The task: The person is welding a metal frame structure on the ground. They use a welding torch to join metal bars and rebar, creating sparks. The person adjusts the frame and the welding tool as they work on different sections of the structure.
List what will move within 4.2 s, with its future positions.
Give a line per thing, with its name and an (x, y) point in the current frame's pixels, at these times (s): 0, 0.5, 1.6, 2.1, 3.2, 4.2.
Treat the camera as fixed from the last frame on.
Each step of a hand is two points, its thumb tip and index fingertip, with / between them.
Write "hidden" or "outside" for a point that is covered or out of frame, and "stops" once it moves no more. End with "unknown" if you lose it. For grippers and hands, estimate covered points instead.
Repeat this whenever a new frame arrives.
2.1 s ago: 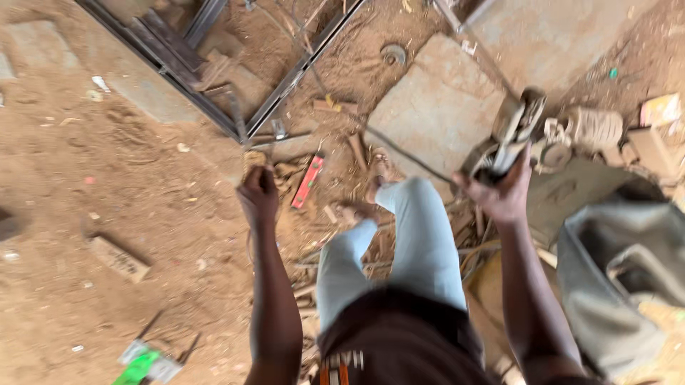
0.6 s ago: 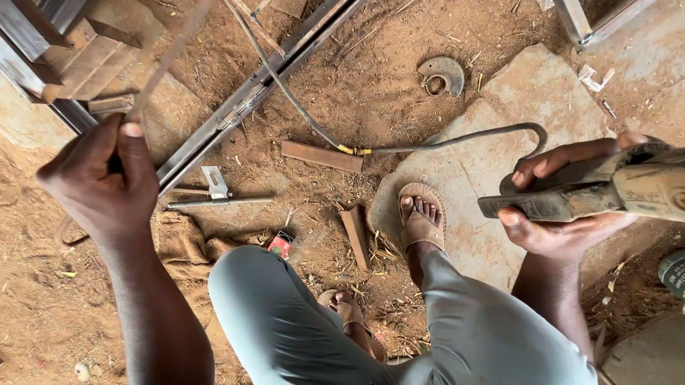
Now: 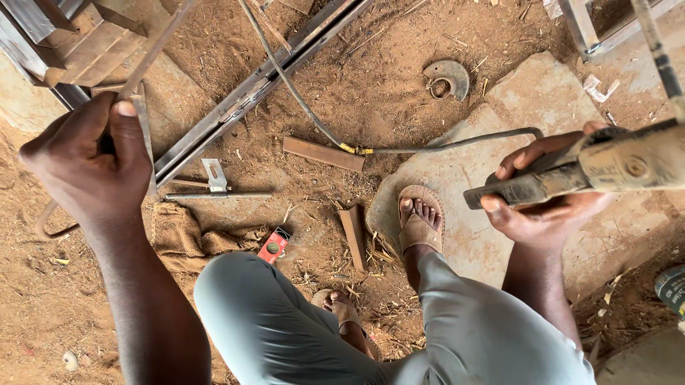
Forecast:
welding electrode holder with cable: (594, 168) (546, 81) (453, 50) (452, 48) (445, 44) (449, 41)
long bent metal rod: (124, 96) (120, 101) (139, 107) (139, 110) (143, 108) (146, 110)
left hand: (116, 96)/(123, 112) (115, 111)/(119, 124) (130, 109)/(131, 110) (140, 117)/(138, 115) (138, 122)/(128, 111) (149, 115)/(140, 109)
right hand: (490, 193)/(598, 138) (452, 141)/(543, 85) (389, 98)/(470, 33) (386, 98)/(467, 32) (383, 94)/(468, 32) (383, 93)/(457, 28)

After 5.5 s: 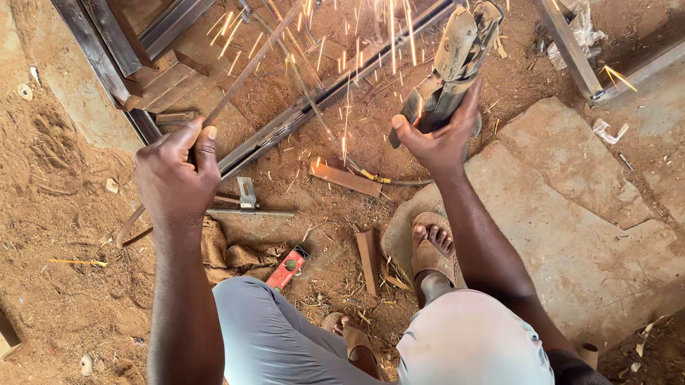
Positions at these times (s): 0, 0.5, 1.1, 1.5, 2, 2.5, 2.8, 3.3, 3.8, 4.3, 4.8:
welding electrode holder with cable: (453, 73) (456, 69) (457, 64) (453, 61) (453, 59) (533, 114) (534, 115) (519, 113) (507, 112) (511, 111) (486, 93)
long bent metal rod: (205, 123) (205, 123) (204, 121) (206, 121) (225, 132) (220, 143) (219, 123) (215, 115) (212, 126) (221, 129) (227, 126)
left hand: (209, 129)/(199, 116) (209, 126)/(201, 118) (206, 125)/(199, 118) (207, 127)/(199, 119) (221, 139)/(217, 130) (215, 148)/(214, 147) (218, 126)/(216, 126) (212, 116)/(212, 123) (208, 126)/(207, 130) (218, 129)/(218, 134) (224, 130)/(224, 136)
right hand: (397, 117)/(462, 65) (400, 116)/(464, 66) (401, 114)/(455, 64) (398, 110)/(467, 58) (402, 110)/(459, 62) (454, 156)/(549, 118) (452, 155)/(543, 116) (441, 152)/(528, 113) (434, 149)/(510, 108) (435, 151)/(517, 108) (426, 129)/(502, 78)

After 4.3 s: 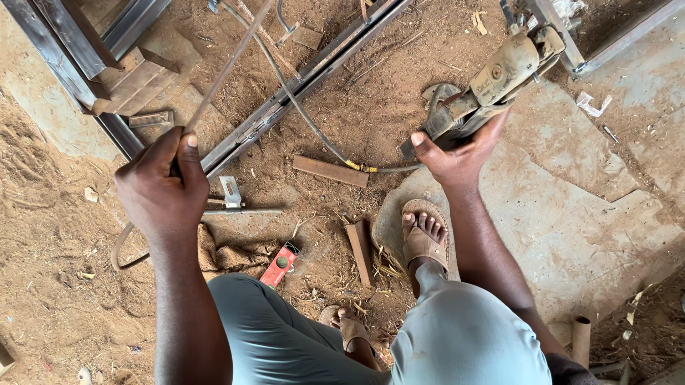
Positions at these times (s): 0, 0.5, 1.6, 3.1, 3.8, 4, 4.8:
welding electrode holder with cable: (489, 91) (463, 73) (421, 44) (418, 41) (426, 47) (428, 46) (416, 38)
left hand: (184, 130)/(185, 135) (190, 131)/(192, 137) (196, 134)/(193, 129) (193, 130)/(188, 123) (192, 130)/(188, 124) (195, 130)/(190, 123) (199, 128)/(191, 125)
right hand: (415, 137)/(496, 87) (404, 115)/(479, 57) (376, 86)/(455, 31) (372, 83)/(440, 29) (376, 88)/(420, 41) (378, 85)/(441, 36) (367, 77)/(428, 17)

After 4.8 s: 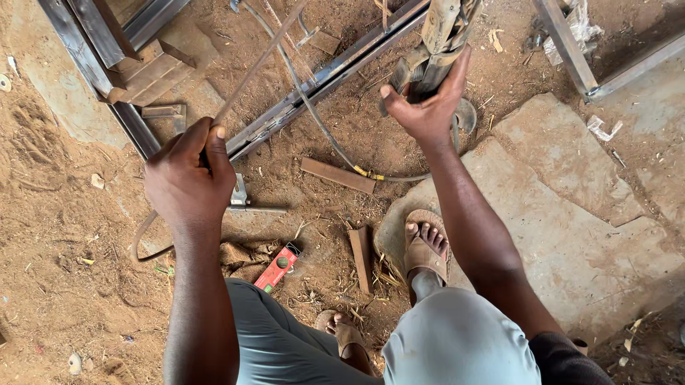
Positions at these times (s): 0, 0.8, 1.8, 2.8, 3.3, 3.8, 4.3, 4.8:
welding electrode holder with cable: (436, 51) (437, 50) (497, 54) (449, 47) (469, 58) (446, 52) stops
right hand: (385, 86)/(449, 32) (385, 86)/(451, 32) (431, 92)/(529, 41) (400, 83)/(460, 29) (420, 84)/(469, 35) (394, 88)/(459, 25) (394, 83)/(455, 26) (395, 87)/(448, 43)

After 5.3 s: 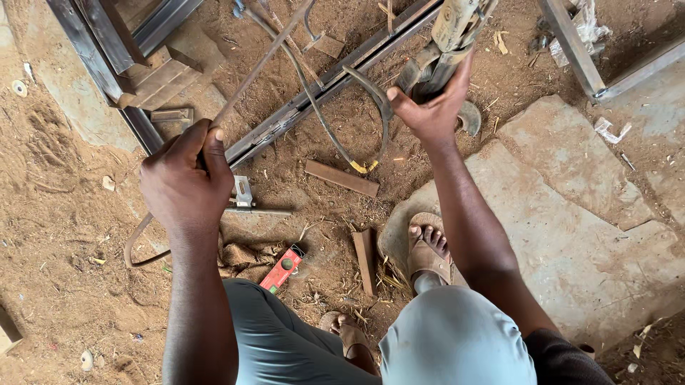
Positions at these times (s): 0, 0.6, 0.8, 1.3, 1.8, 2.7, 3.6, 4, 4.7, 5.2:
welding electrode holder with cable: (443, 53) (443, 50) (459, 51) (444, 50) (454, 53) (450, 54) (453, 55) (442, 51) (443, 47) (454, 53)
right hand: (391, 91)/(457, 29) (393, 89)/(451, 36) (396, 93)/(452, 44) (391, 91)/(451, 31) (394, 92)/(451, 39) (396, 90)/(454, 41) (396, 91)/(454, 42) (388, 88)/(450, 32) (388, 84)/(443, 34) (391, 87)/(451, 40)

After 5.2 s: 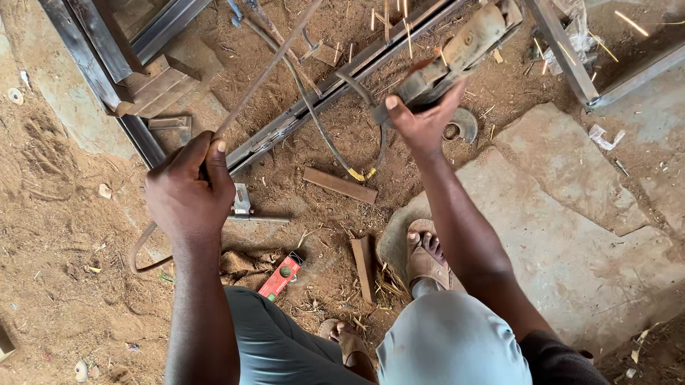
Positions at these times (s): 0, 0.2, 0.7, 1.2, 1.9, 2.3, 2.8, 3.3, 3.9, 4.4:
welding electrode holder with cable: (452, 64) (443, 58) (469, 67) (519, 146) (457, 159) (468, 145) (409, 135) (384, 104) (386, 109) (387, 103)
long bent metal rod: (217, 136) (218, 136) (219, 134) (225, 136) (256, 164) (354, 191) (402, 194) (395, 192) stops
left hand: (215, 139)/(211, 136) (217, 138)/(213, 135) (212, 140)/(209, 136) (225, 140)/(224, 140) (266, 165)/(264, 165) (373, 184)/(385, 176) (432, 187)/(421, 165) (403, 145)/(397, 134) (405, 145)/(398, 136) (414, 146)/(406, 135)
right hand: (390, 97)/(449, 52) (388, 95)/(448, 47) (397, 104)/(450, 60) (457, 169)/(530, 133) (457, 182)/(482, 155) (477, 163)/(495, 145) (423, 152)/(427, 126) (391, 122)/(402, 103) (396, 125)/(404, 103) (394, 122)/(405, 97)

